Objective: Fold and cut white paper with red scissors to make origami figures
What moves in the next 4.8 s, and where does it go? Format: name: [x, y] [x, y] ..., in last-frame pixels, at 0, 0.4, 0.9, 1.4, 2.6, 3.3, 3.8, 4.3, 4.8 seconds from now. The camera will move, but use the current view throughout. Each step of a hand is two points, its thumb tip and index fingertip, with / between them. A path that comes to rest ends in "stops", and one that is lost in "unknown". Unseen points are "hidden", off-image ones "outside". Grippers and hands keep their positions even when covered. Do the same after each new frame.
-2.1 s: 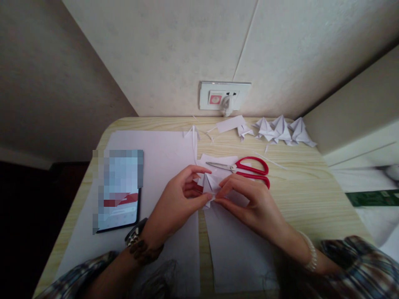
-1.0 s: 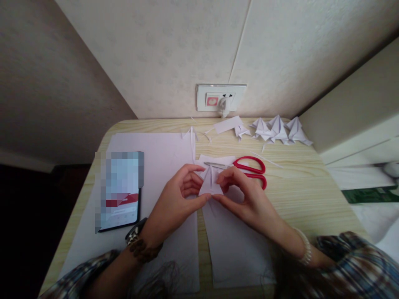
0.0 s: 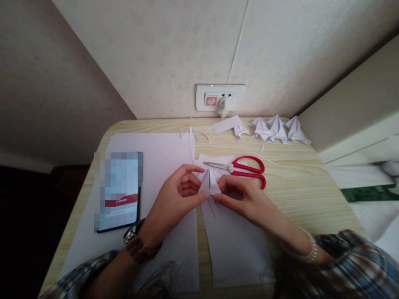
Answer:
right hand: [212, 196]/[220, 201] [209, 198]/[224, 204] [214, 194]/[228, 200] [213, 195]/[229, 201] [214, 188]/[226, 202] [213, 190]/[226, 202] [213, 193]/[225, 202] [213, 190]/[226, 202] [215, 190]/[227, 203]

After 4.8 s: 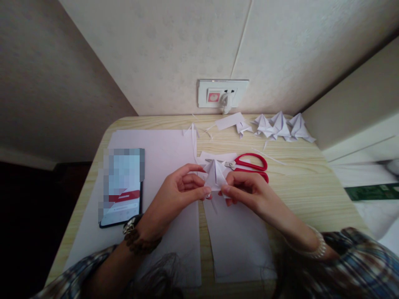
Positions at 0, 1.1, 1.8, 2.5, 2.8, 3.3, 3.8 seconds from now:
left hand: [215, 192]/[206, 173] [213, 186]/[209, 168] [212, 191]/[208, 170] [212, 188]/[206, 171] [210, 179]/[202, 170] stops
right hand: [218, 186]/[230, 200] [219, 181]/[231, 196] [218, 183]/[231, 199] [217, 184]/[230, 200] [223, 181]/[225, 189] [217, 197]/[219, 181] [217, 192]/[222, 189]

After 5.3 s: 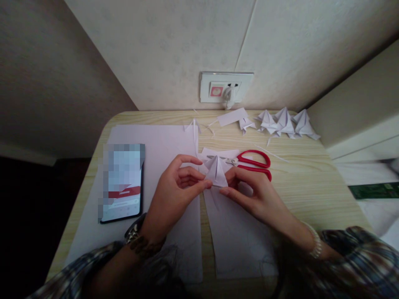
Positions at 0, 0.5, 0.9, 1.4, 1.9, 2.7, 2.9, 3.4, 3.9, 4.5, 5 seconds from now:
white origami figure: [216, 172] [216, 174] [215, 171] [218, 170] [220, 171] [220, 172] [221, 173] [223, 172] [228, 180] [226, 178] [224, 173]
left hand: [215, 184]/[201, 166] [217, 188]/[197, 176] [217, 186]/[197, 172] [218, 186]/[203, 164] [218, 184]/[204, 162] [219, 184]/[203, 172] [219, 185]/[204, 173] [218, 184]/[211, 165] [224, 189]/[218, 174] [217, 187]/[215, 172] [213, 189]/[221, 185]
right hand: [217, 187]/[228, 193] [219, 182]/[228, 195] [218, 187]/[228, 195] [222, 183]/[232, 195] [222, 185]/[234, 196] [218, 185]/[230, 195] [218, 186]/[232, 197] [227, 172]/[234, 177] [231, 174]/[237, 181] [232, 172]/[237, 178] [241, 168]/[239, 172]

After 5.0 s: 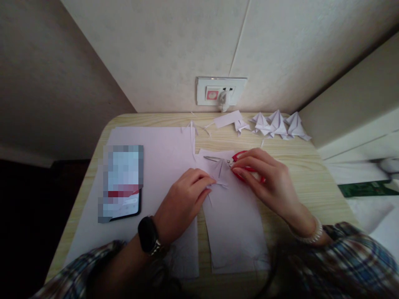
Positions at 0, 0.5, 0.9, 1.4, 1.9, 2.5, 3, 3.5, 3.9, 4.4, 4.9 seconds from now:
white origami figure: [219, 173] [211, 170] [210, 171] [212, 172] [212, 174] [213, 175] [212, 176] [220, 181] [217, 174] stops
left hand: [209, 188]/[216, 184] [210, 186]/[217, 183] [209, 186]/[217, 179] [210, 186]/[217, 177] [196, 174]/[206, 169] [203, 180]/[209, 165] [207, 184]/[212, 173] [196, 175]/[194, 177] [198, 175]/[193, 182] stops
right hand: [234, 167]/[232, 171] [223, 178]/[221, 178] [224, 178]/[222, 179] [226, 181]/[222, 183] [228, 192]/[217, 185] [228, 188]/[221, 185] [224, 186]/[218, 185] [225, 189]/[222, 190] [229, 187]/[231, 193] [228, 190]/[226, 193] [225, 189]/[221, 189]

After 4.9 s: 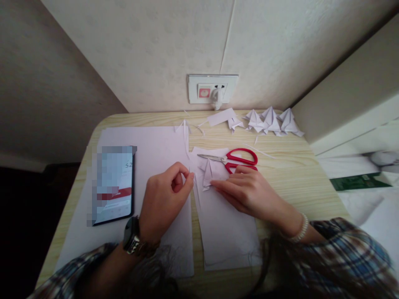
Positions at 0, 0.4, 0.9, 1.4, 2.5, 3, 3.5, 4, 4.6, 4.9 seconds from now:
white origami figure: [209, 174] [210, 172] [289, 137] [303, 145] [307, 144] stops
red-handled scissors: [231, 160] [231, 160] [231, 160] [231, 160] [237, 150] [265, 156] stops
left hand: [192, 175]/[188, 182] [193, 175]/[189, 182] [195, 177]/[191, 184] [196, 182]/[195, 190] [199, 188]/[201, 173] [197, 185]/[202, 178] [196, 185]/[200, 184] [196, 185]/[199, 189] stops
right hand: [219, 187]/[215, 188] [222, 178]/[219, 183] [288, 151]/[285, 151] [306, 153]/[305, 152] [231, 150]/[232, 150] [221, 156]/[220, 152] [217, 165]/[215, 151] [218, 161]/[218, 150] [218, 161]/[216, 154] [219, 161]/[214, 151]

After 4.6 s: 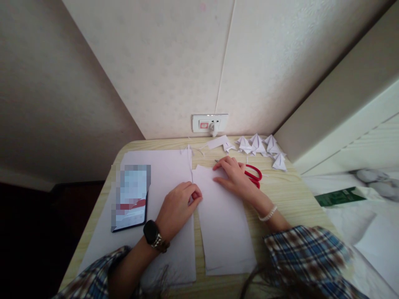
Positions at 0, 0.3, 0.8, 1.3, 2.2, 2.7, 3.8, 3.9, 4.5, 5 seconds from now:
creased white paper sheet: [223, 218] [224, 217] [223, 218] [239, 191] [211, 181] [207, 176] [208, 200] [208, 199] [210, 200] [206, 200]
left hand: [198, 197]/[201, 201] [198, 197]/[200, 201] [197, 197]/[200, 201] [198, 191]/[202, 191] [196, 184]/[192, 193] [191, 182]/[192, 184] [194, 180]/[196, 180] [194, 180]/[195, 180] [201, 187]/[197, 172] [201, 187]/[196, 172]
right hand: [216, 178]/[214, 171] [216, 177]/[212, 169] [220, 173]/[221, 173] [249, 152]/[252, 153] [233, 161]/[233, 158] [219, 172]/[223, 181] [219, 176]/[208, 164] [219, 179]/[208, 162] [219, 182]/[203, 165] [208, 193]/[195, 174]

